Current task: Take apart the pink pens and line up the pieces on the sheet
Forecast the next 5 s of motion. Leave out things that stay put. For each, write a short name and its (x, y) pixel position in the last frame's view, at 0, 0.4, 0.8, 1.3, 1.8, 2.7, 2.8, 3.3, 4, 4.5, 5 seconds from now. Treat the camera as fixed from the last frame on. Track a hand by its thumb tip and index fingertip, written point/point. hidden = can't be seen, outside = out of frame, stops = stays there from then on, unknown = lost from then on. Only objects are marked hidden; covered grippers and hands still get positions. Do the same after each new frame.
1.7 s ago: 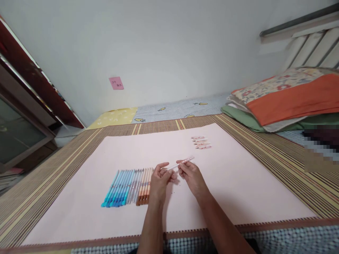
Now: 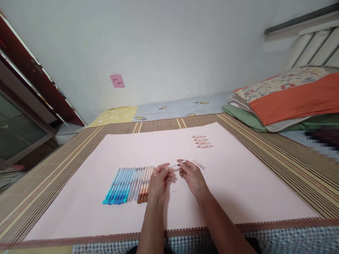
white pen refill with dark tip: (175, 166) (179, 164) (189, 160) (180, 163) (179, 164) (206, 153) (207, 152) (203, 151) (203, 152) (206, 157) (209, 159)
right hand: (180, 162)/(178, 161) (184, 160)/(182, 162) (196, 156)/(196, 159) (182, 159)/(182, 160) (180, 161)/(180, 159) (206, 149)/(210, 151) (206, 148)/(211, 150) (208, 151)/(206, 151) (208, 149)/(207, 151) (209, 147)/(207, 150) (212, 148)/(210, 150)

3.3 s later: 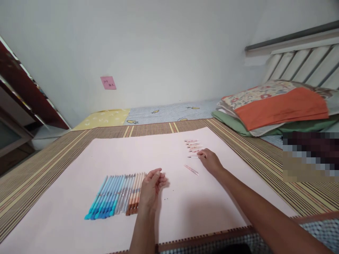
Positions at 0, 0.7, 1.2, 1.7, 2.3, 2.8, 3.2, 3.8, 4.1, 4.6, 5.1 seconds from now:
white pen refill with dark tip: (195, 156) (195, 156) (198, 162) (201, 164) (196, 156) stops
right hand: (200, 156)/(198, 155) (200, 153)/(199, 156) (201, 152)/(199, 154) (204, 153)/(201, 155) (204, 155)/(202, 158) (204, 153)/(203, 156) (204, 152)/(203, 155) (203, 152)/(202, 155) (203, 152)/(202, 155) (196, 161)/(197, 163) (201, 167)/(201, 168)

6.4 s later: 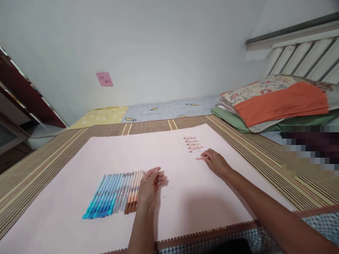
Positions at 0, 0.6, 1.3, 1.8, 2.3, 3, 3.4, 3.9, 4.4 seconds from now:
translucent pink pen barrel: (202, 159) (203, 161) (206, 164) (207, 167) (207, 167) (207, 165) (201, 155) (199, 152) (199, 152)
right hand: (204, 157)/(203, 159) (205, 159)/(205, 163) (208, 163)/(206, 166) (211, 167)/(209, 170) (212, 168)/(209, 169) (209, 164)/(206, 167) (203, 154)/(202, 156) (202, 152)/(200, 153) (202, 151)/(200, 153)

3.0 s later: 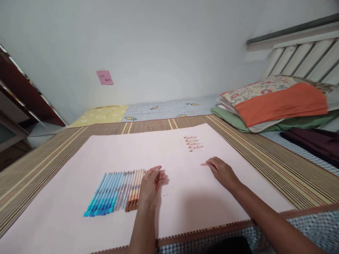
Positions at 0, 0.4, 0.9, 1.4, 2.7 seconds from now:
translucent pink pen barrel: (207, 164) (201, 154) (199, 151) stops
right hand: (209, 163)/(206, 166) (203, 153)/(202, 155) (202, 151)/(200, 152) stops

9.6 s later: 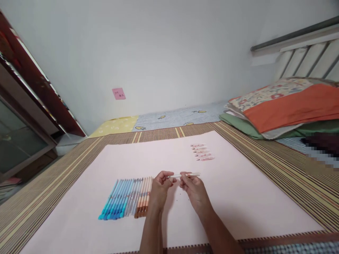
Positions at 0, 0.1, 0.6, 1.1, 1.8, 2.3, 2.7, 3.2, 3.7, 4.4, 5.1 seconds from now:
left hand: (175, 178)/(173, 175) (175, 179)/(174, 175) (175, 176)/(174, 178) (176, 177)/(174, 178) (175, 174)/(176, 185) (176, 174)/(179, 189) (179, 178)/(178, 182) (179, 177)/(178, 184) (174, 171)/(177, 179) (179, 176)/(176, 180) (175, 172)/(175, 177)

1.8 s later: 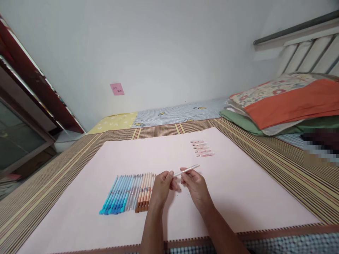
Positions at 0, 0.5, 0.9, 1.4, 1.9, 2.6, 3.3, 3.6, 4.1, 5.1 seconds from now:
left hand: (175, 169)/(175, 180) (175, 169)/(178, 184) (179, 173)/(178, 178) (179, 173)/(178, 179) (174, 167)/(176, 175) (179, 172)/(175, 176) (175, 168)/(175, 172) (176, 171)/(174, 177) (176, 171)/(173, 174) (174, 172)/(170, 172)
right hand: (182, 171)/(180, 170) (182, 172)/(181, 172) (183, 171)/(182, 170) (183, 171)/(183, 170) (183, 171)/(182, 171) (184, 170)/(183, 171) (185, 171)/(183, 170) (189, 168)/(183, 170) stops

